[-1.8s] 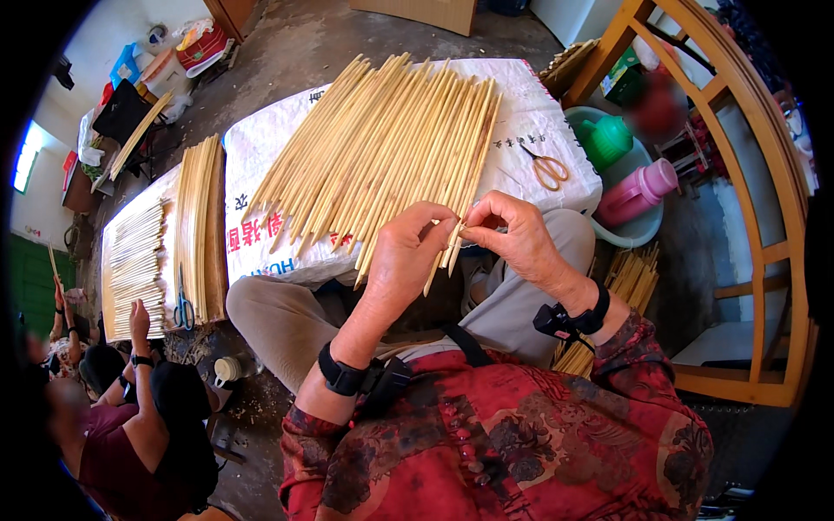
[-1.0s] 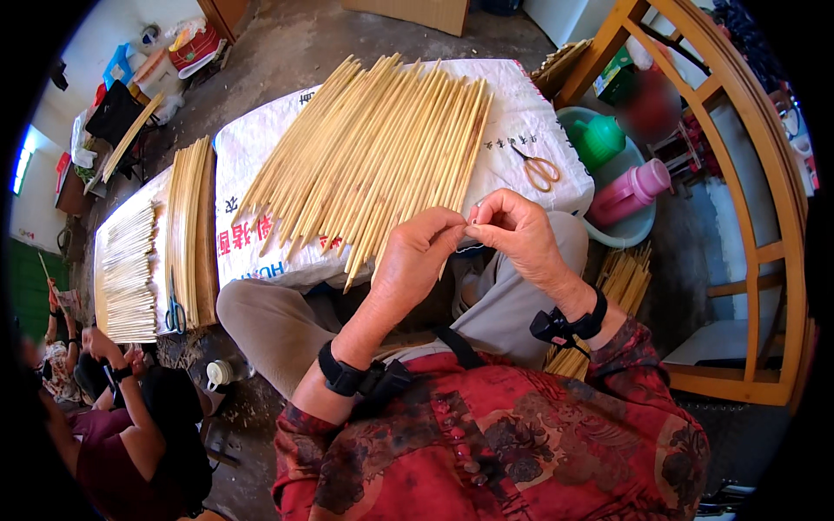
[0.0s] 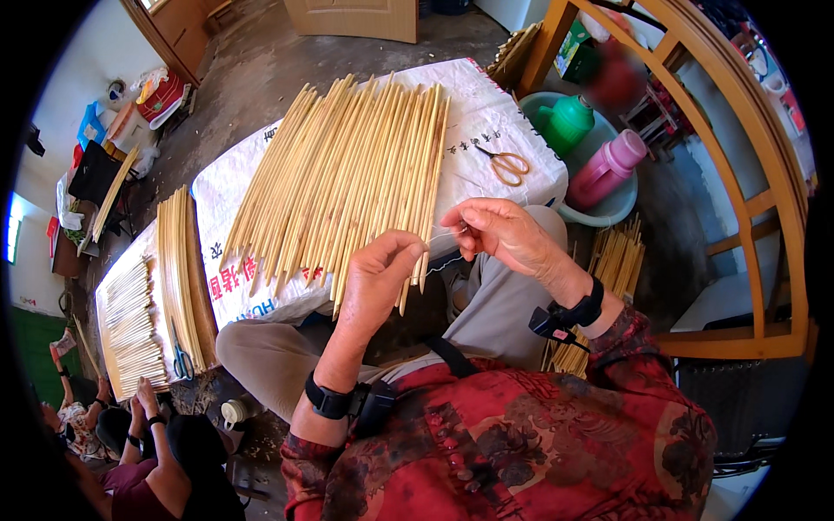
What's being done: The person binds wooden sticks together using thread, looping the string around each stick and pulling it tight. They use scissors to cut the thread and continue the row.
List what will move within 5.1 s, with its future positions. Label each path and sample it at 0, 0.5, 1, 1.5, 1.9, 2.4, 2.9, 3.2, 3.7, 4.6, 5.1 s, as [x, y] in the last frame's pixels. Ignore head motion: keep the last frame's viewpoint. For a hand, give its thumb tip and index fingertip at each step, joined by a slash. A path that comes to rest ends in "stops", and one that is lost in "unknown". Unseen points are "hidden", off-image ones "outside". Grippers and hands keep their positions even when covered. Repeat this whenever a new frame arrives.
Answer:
mat of bound wooden sticks: [349, 182] [349, 182] [349, 182] [349, 182] [349, 182] [349, 182] [349, 185] [357, 189] [349, 187] [318, 183] [318, 188]
white thread: [440, 236] [438, 246] [436, 248] [446, 257] [496, 230] [457, 284] hidden hidden hidden hidden hidden
left hand: [420, 247]/[424, 249] [409, 251]/[413, 253] [404, 254]/[409, 257] [411, 257]/[414, 260] [442, 296]/[442, 293] [423, 311]/[424, 309] [268, 210]/[259, 193] [259, 208]/[251, 197] [257, 229]/[256, 233] [395, 251]/[413, 255] [283, 228]/[277, 210]
right hand: [468, 214]/[447, 222] [458, 234]/[449, 230] [451, 240]/[440, 235] [458, 236]/[455, 235] [491, 181]/[488, 178] [469, 177]/[469, 179] [494, 160]/[499, 162] [443, 220]/[447, 221] [439, 185]/[442, 187] [317, 89]/[318, 87] [335, 89]/[336, 90]

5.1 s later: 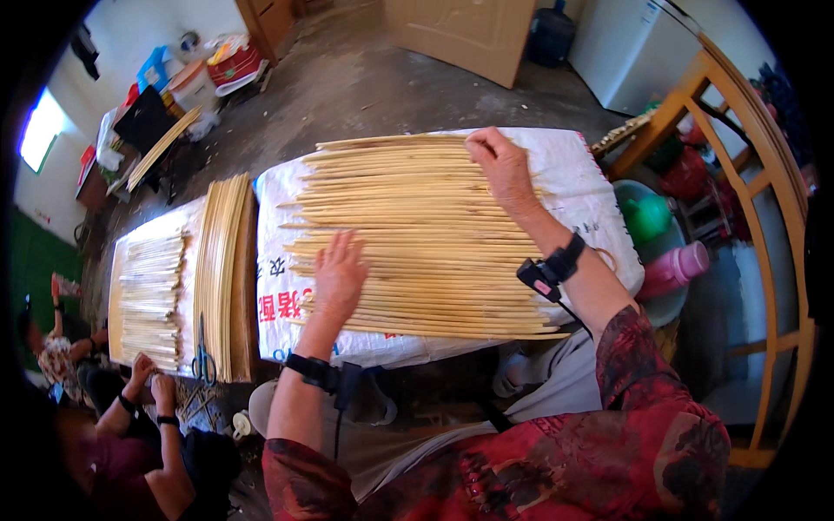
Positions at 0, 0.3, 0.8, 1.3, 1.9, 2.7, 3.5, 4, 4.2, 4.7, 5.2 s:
white thread: hidden [530, 172] [496, 165] [509, 169] [512, 176] hidden [564, 428] [501, 425] [489, 392] [484, 383] [491, 388]
metal sewing needle: hidden hidden hidden hidden hidden hidden [566, 402] [541, 371] [538, 346] [509, 371] [518, 353]
left hand: [366, 267]/[363, 246] [377, 269]/[365, 244] [374, 285]/[362, 259] [415, 260]/[403, 230] [454, 229]/[441, 199] [458, 197]/[452, 171] [561, 439]/[572, 396] [496, 405]/[501, 406] [465, 379]/[478, 380] [466, 383]/[470, 379] [472, 382]/[480, 383]
right hand: [473, 140]/[473, 141] [555, 139]/[553, 146] [506, 175]/[513, 178] [538, 152]/[538, 154] [518, 164]/[516, 168] unknown

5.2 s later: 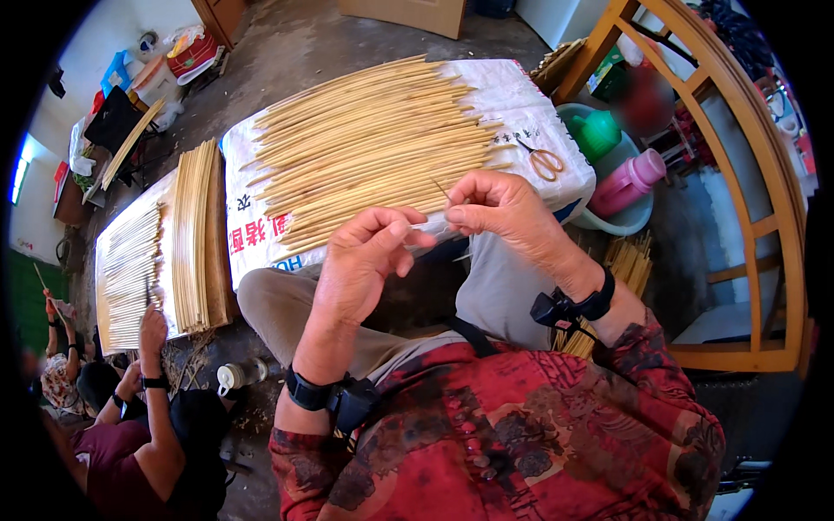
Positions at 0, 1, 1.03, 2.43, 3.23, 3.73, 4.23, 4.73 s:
white thread: [424, 229] [430, 232] [430, 231] [393, 207] [455, 206] [250, 370] [191, 402] [292, 366]
metal sewing needle: [443, 191] [418, 207] [417, 206] hidden hidden hidden hidden [336, 206]
left hand: [403, 221]/[412, 225] [431, 236]/[431, 223] [432, 237]/[431, 226] [167, 249]/[171, 252] [322, 237]/[325, 239] outside/[463, 507] outside [279, 311]/[263, 239]
right hand: [452, 211]/[450, 208] [436, 223]/[440, 221] [435, 223]/[440, 221] [579, 171]/[576, 172] [580, 196]/[577, 193] [465, 373]/[456, 367] [399, 416]/[379, 413] [348, 248]/[341, 241]

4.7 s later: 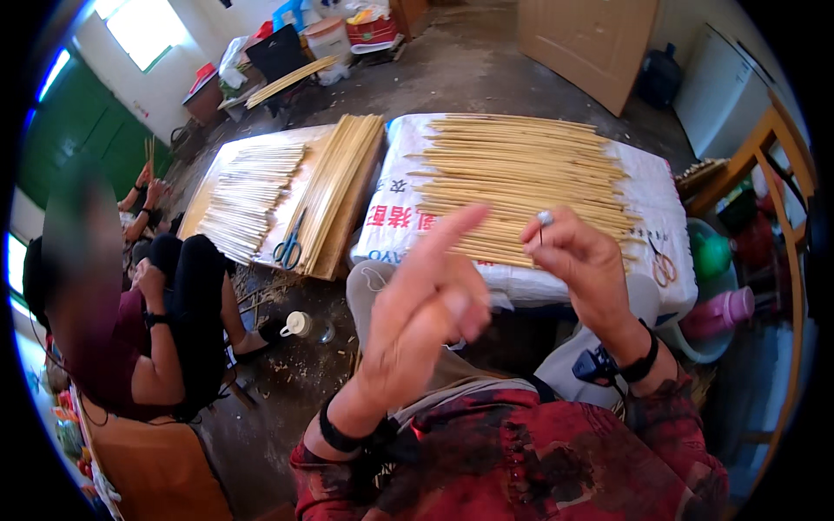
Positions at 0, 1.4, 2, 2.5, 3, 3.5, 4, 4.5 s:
white thread: [456, 341] [430, 332] [501, 340] [491, 297] [497, 294] [511, 285] stops
metal sewing needle: [541, 236] [526, 431] [528, 239] [501, 266] [518, 299] [527, 287] [532, 292] [516, 285]
left hand: [481, 294]/[478, 231] outside [497, 313]/[499, 310] [492, 277]/[497, 272] [499, 272]/[506, 266] [507, 264]/[512, 261] [512, 266]/[515, 262] [496, 257]/[500, 255]
right hand: [535, 271]/[533, 264] [551, 435]/[532, 422] [534, 265]/[526, 254] [507, 287]/[501, 247] [515, 265]/[505, 259] [540, 240]/[525, 233] [521, 259]/[517, 253] [519, 272]/[525, 259]

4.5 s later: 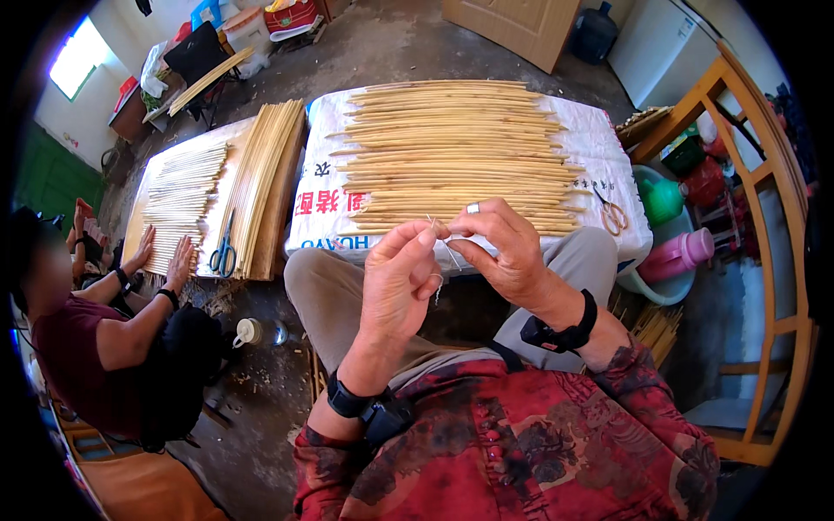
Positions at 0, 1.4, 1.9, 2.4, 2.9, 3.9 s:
white thread: [440, 260] [386, 287] [435, 268] [456, 261] stops
metal sewing needle: [453, 258] [383, 267] [437, 248] [458, 243] stops
left hand: [426, 231]/[431, 228] [378, 276]/[377, 278] [426, 255]/[427, 257] [449, 248]/[448, 250] stops
right hand: [455, 243]/[458, 229] [399, 279]/[394, 281] [444, 260]/[439, 265] [464, 258]/[459, 259] stops

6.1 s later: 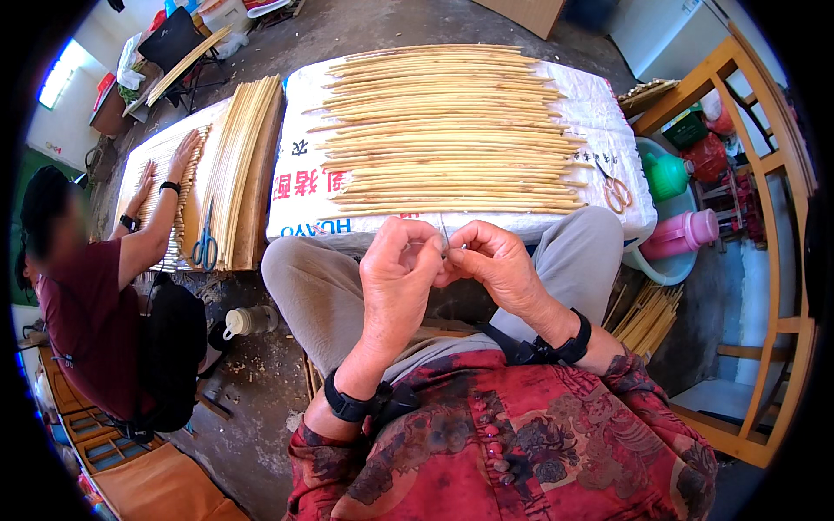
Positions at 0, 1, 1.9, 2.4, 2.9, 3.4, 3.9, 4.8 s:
white thread: [442, 257] [425, 348] [433, 269] [449, 267] [444, 274] [439, 276] [430, 258] [407, 233]
metal sewing needle: hidden [472, 218] [447, 211] [469, 258] [473, 248] [470, 251] [441, 219] [409, 216]
left hand: [434, 242]/[434, 241] [459, 502]/[449, 498] [436, 218]/[442, 210] [448, 217]/[457, 209] [454, 208]/[463, 202] [451, 209]/[459, 205] [428, 209]/[432, 201] [392, 224]/[392, 228]

